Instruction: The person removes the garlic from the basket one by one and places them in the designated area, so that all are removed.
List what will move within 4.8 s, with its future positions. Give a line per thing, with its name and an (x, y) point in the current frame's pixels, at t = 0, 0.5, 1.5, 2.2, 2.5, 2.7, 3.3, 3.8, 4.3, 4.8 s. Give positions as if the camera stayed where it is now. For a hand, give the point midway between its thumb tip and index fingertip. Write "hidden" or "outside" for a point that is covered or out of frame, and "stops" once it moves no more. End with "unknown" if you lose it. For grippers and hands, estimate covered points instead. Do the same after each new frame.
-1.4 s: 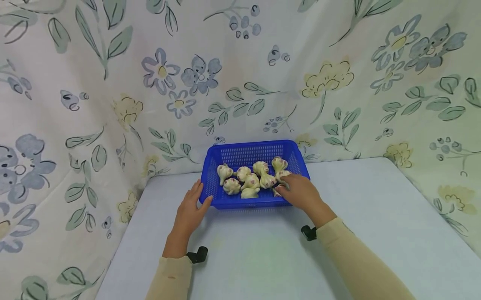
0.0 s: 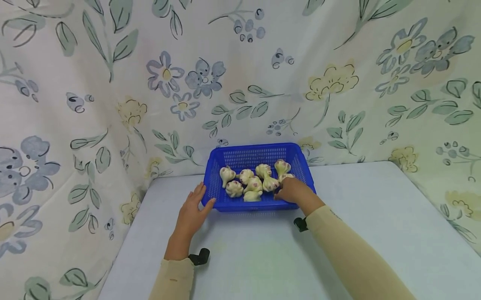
white garlic bulb with purple streaks: (281, 195) (281, 195) (278, 194) (278, 190) (277, 189) (277, 187) (277, 182) (277, 178) (278, 175) (280, 173)
right hand: (277, 194) (276, 195) (276, 195) (273, 192) (273, 189) (272, 187) (272, 182) (274, 177) (277, 173) (279, 172)

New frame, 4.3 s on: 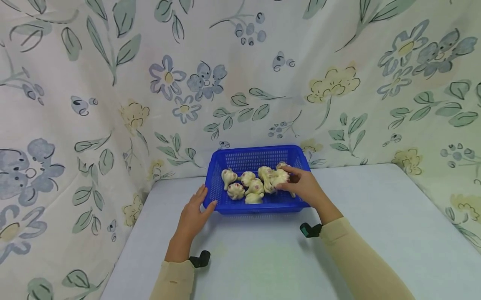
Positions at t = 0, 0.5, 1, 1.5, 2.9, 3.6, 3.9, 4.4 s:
white garlic bulb with purple streaks: (280, 178) (281, 175) (284, 173) (288, 168) (318, 161) (326, 167) (327, 172) (329, 178)
right hand: (278, 175) (280, 174) (283, 171) (289, 167) (320, 157) (328, 163) (330, 168) (333, 175)

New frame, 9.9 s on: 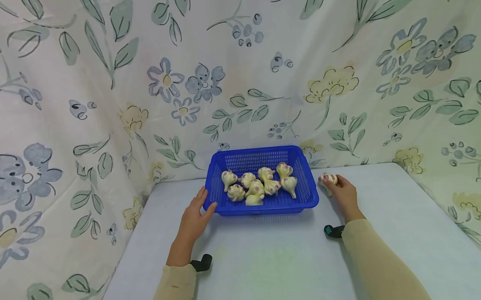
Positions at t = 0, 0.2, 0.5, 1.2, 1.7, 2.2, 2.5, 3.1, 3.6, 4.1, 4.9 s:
right hand: (333, 177) (334, 177) (334, 176) (336, 175) (333, 167) (311, 158) (297, 161) (267, 172) (254, 175) (244, 181) (242, 189)

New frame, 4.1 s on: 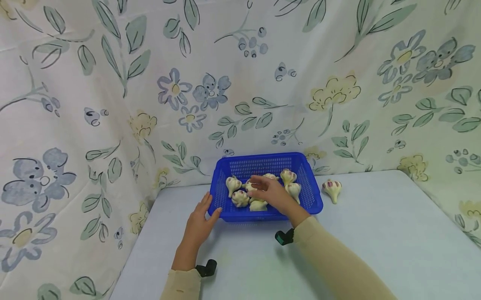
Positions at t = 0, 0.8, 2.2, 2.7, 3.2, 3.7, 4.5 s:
right hand: (249, 186) (246, 194) (255, 205) stops

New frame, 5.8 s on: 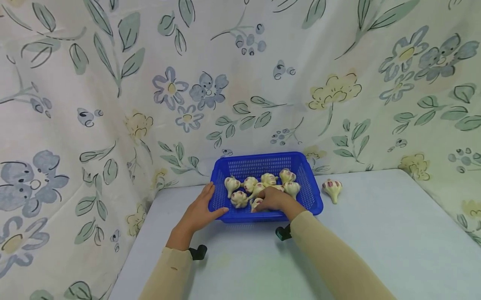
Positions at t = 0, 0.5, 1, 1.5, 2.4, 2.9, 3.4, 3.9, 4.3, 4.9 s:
white garlic bulb with purple streaks: (256, 204) (255, 201) (254, 198) (256, 192) (258, 190) (273, 182) (293, 172) (311, 167) (330, 167) (346, 172)
right hand: (253, 207) (249, 202) (248, 197) (250, 189) (253, 188) (267, 180) (289, 170) (311, 164) (331, 163) (349, 167)

